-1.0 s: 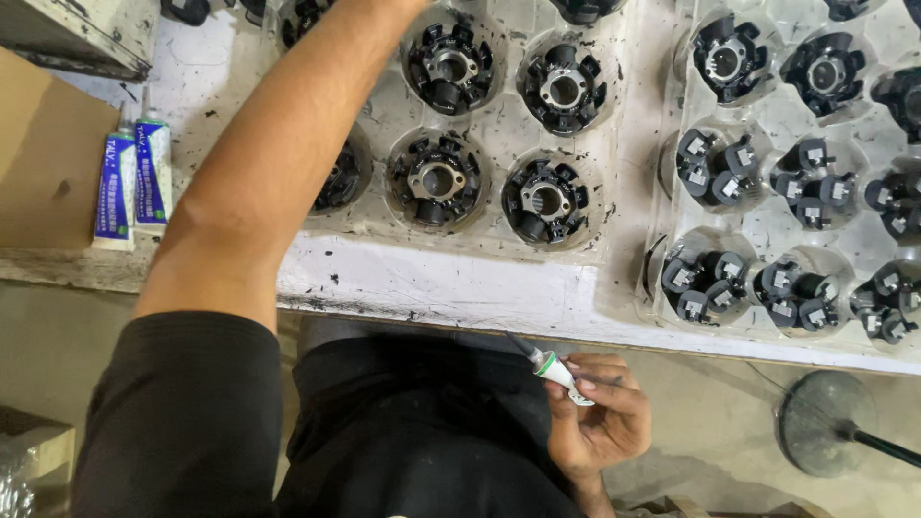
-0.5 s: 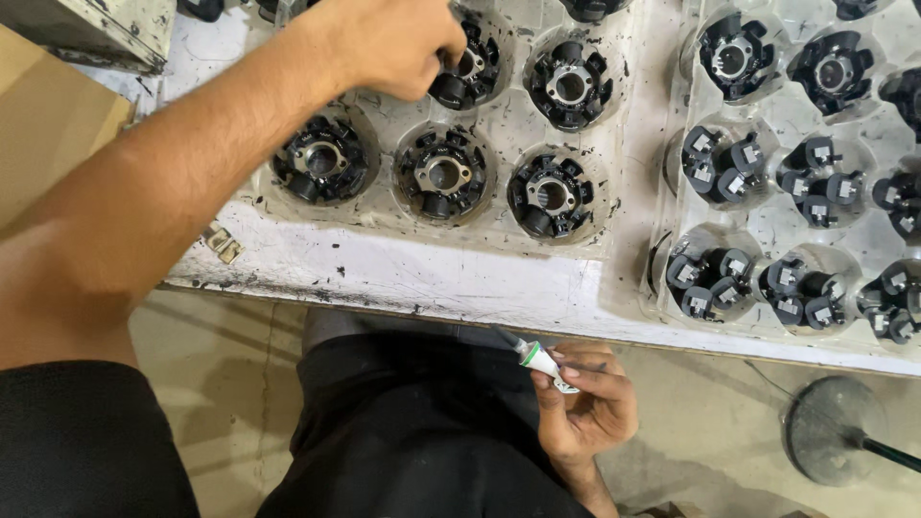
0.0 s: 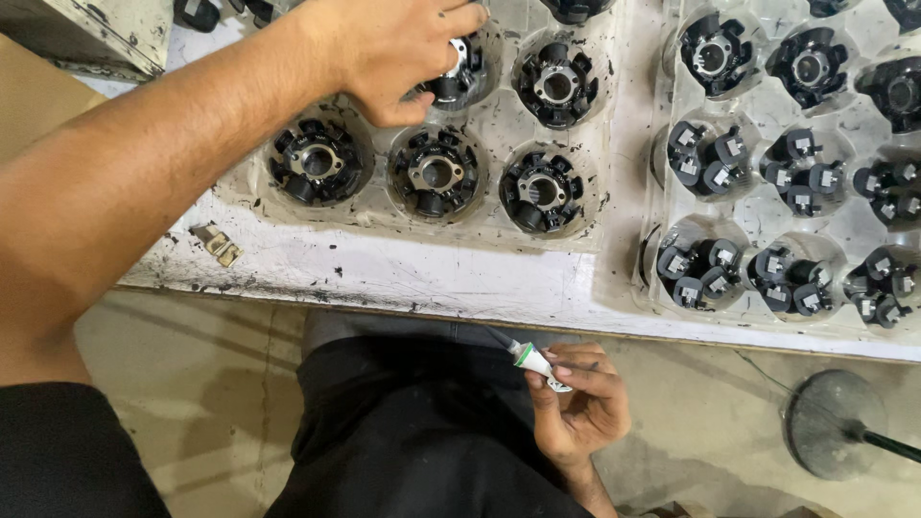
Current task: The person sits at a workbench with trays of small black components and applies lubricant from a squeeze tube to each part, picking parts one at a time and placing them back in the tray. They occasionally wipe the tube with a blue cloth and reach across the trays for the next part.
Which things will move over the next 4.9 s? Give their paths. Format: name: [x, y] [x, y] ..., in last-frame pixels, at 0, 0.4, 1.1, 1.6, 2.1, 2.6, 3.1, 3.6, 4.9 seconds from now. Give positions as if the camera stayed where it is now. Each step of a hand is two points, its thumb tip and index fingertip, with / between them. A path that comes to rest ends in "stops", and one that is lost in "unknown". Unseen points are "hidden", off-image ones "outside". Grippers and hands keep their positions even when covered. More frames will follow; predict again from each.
small white squeeze tube with green band: [537, 361] [532, 357] [527, 350] [528, 347] [582, 353] [601, 355] [524, 355] [525, 385] [526, 381]
black ring-shaped stator coil: [450, 60] [433, 64] [432, 105] [416, 92] [463, 310] [485, 360] [391, 296] [395, 311] [411, 310]
left hand: [416, 101]/[413, 54] [409, 85]/[414, 41] [416, 147]/[422, 100] [406, 140]/[433, 39] [471, 372]/[463, 268] [509, 417]/[457, 330] [353, 297]/[423, 230] [402, 338]/[454, 290] [414, 313]/[456, 277]
right hand: [534, 370]/[563, 372] [535, 367]/[562, 363] [526, 360]/[554, 354] [526, 358]/[553, 354] [584, 377]/[620, 367] [601, 372]/[630, 361] [521, 368]/[554, 362] [530, 386]/[556, 401] [531, 380]/[549, 393]

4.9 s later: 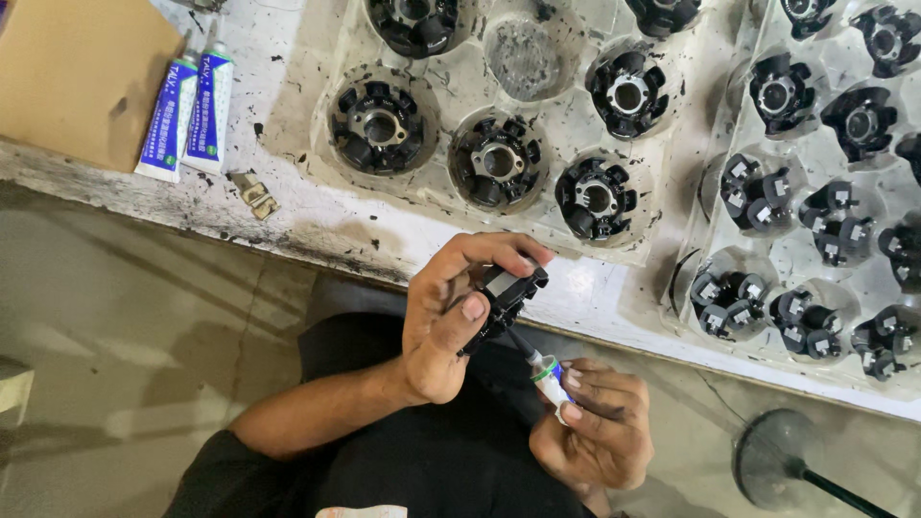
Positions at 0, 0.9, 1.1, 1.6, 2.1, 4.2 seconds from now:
small white squeeze tube with green band: [551, 384] [569, 375] [550, 366] [553, 373] [580, 374] [543, 352]
black ring-shaped stator coil: [499, 302] [487, 290] [486, 290] [485, 289] [475, 286] [525, 58]
left hand: [479, 303]/[516, 273] [436, 259]/[492, 236] [442, 260]/[494, 241] [443, 259]/[492, 241] [439, 250]/[486, 238] [394, 1]/outside
right hand: [553, 384]/[575, 399] [563, 371]/[600, 399] [547, 365]/[572, 389] [547, 365]/[577, 393] [579, 375]/[617, 390] [540, 360]/[568, 362]

